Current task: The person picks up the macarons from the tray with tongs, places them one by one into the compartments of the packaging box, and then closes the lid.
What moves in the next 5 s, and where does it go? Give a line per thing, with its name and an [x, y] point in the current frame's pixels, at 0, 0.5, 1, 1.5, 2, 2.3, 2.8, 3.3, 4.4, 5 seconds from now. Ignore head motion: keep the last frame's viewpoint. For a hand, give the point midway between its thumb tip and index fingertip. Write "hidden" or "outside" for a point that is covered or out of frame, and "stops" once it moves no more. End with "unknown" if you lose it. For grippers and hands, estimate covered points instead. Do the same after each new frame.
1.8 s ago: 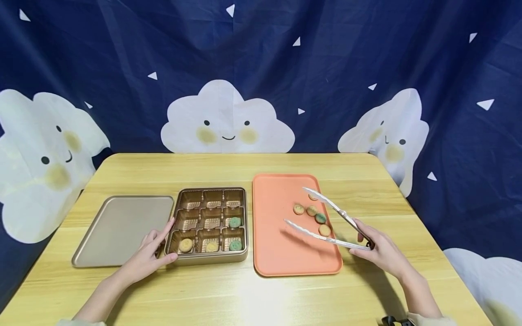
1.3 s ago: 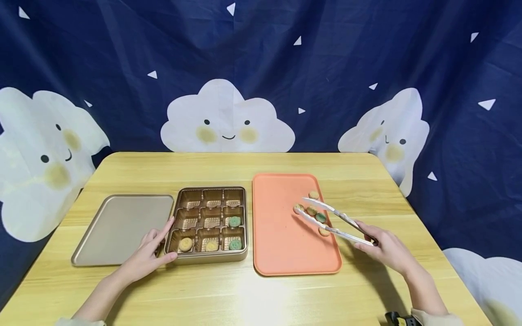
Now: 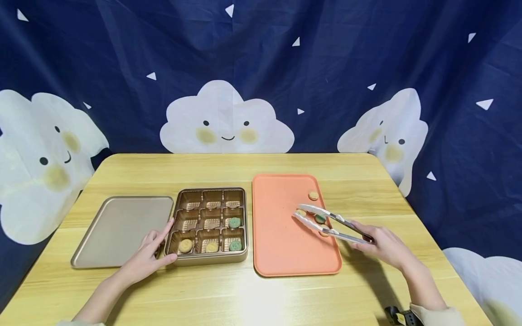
metal tongs: [334, 225] [337, 231] [337, 233] [335, 233] [322, 225] [294, 218] [250, 222] [255, 217] [341, 224] [342, 224]
yellow macaron: [301, 213] [302, 217] [304, 219] [303, 220] [287, 212] [259, 208] [216, 218] [205, 222] stops
right hand: [350, 235] [352, 242] [354, 244] [352, 243] [338, 234] [314, 226] [270, 226] [276, 224] [359, 238] [359, 235]

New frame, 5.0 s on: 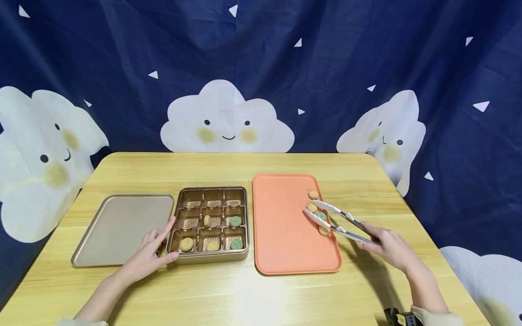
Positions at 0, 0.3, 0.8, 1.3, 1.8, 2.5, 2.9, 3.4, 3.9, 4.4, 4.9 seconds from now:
metal tongs: [343, 223] [342, 223] [331, 220] [330, 225] [331, 227] [333, 231] [335, 231] [339, 234] [340, 233] [337, 230] [304, 214]
yellow macaron: [312, 207] [311, 208] [297, 206] [298, 210] [301, 215] [306, 218] [308, 219] [307, 217] [309, 219] [305, 215] [270, 204]
right hand: [359, 234] [358, 234] [347, 231] [347, 235] [347, 238] [349, 241] [353, 242] [357, 246] [358, 247] [355, 242] [321, 223]

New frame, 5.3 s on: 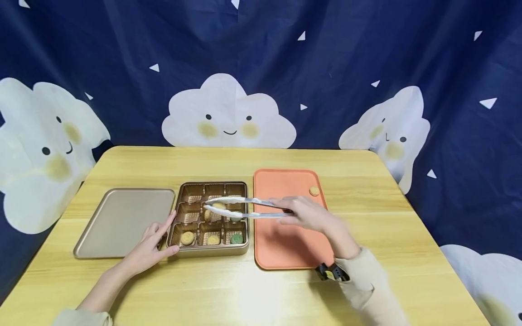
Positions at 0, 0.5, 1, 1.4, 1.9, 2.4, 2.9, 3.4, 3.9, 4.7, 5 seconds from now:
metal tongs: [250, 208] [224, 211] [220, 209] [256, 207] [320, 214] [350, 224] [354, 225] [361, 238] [360, 242] stops
yellow macaron: [218, 206] [194, 211] [191, 217] stops
right hand: [270, 212] [244, 213] [241, 211] [270, 212] [335, 224] [369, 236] [372, 236] [380, 251] [378, 254] stops

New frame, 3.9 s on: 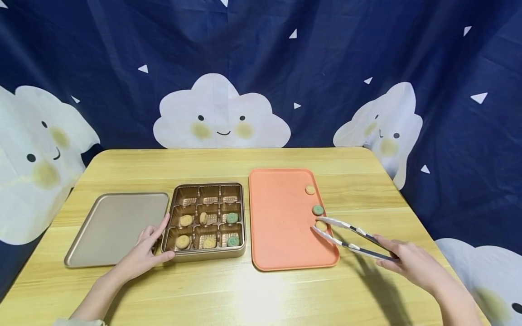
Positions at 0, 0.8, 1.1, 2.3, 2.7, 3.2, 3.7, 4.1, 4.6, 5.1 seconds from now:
metal tongs: [357, 240] [357, 243] [358, 243] [259, 193] [280, 190] [335, 218] [348, 222] [345, 225] [349, 230] [349, 233]
yellow macaron: [321, 226] [323, 230] [323, 230] [229, 196] stops
right hand: [375, 252] [376, 256] [376, 255] [276, 197] [298, 198] [351, 228] [366, 233] [364, 236] [367, 241] [367, 246]

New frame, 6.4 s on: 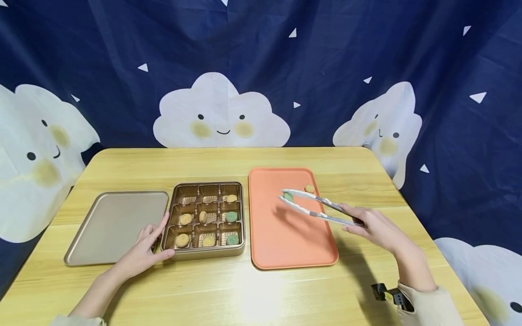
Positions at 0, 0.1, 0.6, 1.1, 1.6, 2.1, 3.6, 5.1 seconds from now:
metal tongs: [322, 207] [319, 205] [286, 190] [247, 191] [257, 190] [300, 205] [338, 201] [340, 206]
green macaron: [288, 197] [283, 193] [251, 183] [213, 191] [207, 200] stops
right hand: [340, 218] [336, 214] [304, 199] [264, 194] [272, 195] [316, 213] [354, 211] [355, 217]

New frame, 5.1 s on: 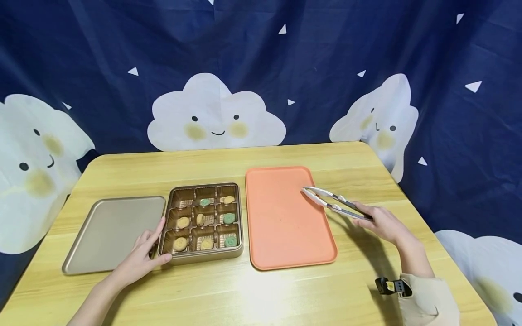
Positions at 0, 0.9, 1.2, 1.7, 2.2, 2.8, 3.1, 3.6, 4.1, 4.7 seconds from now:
metal tongs: [338, 203] [328, 198] [311, 195] [266, 189] [224, 193] [209, 193] [211, 193] [226, 194] [261, 193] [313, 196]
yellow macaron: [311, 193] [299, 189] [281, 187] [235, 186] [194, 195] [180, 196] [182, 204] stops
right hand: [353, 213] [343, 208] [328, 203] [284, 196] [241, 196] [226, 195] [227, 195] [243, 197] [274, 198] [321, 206]

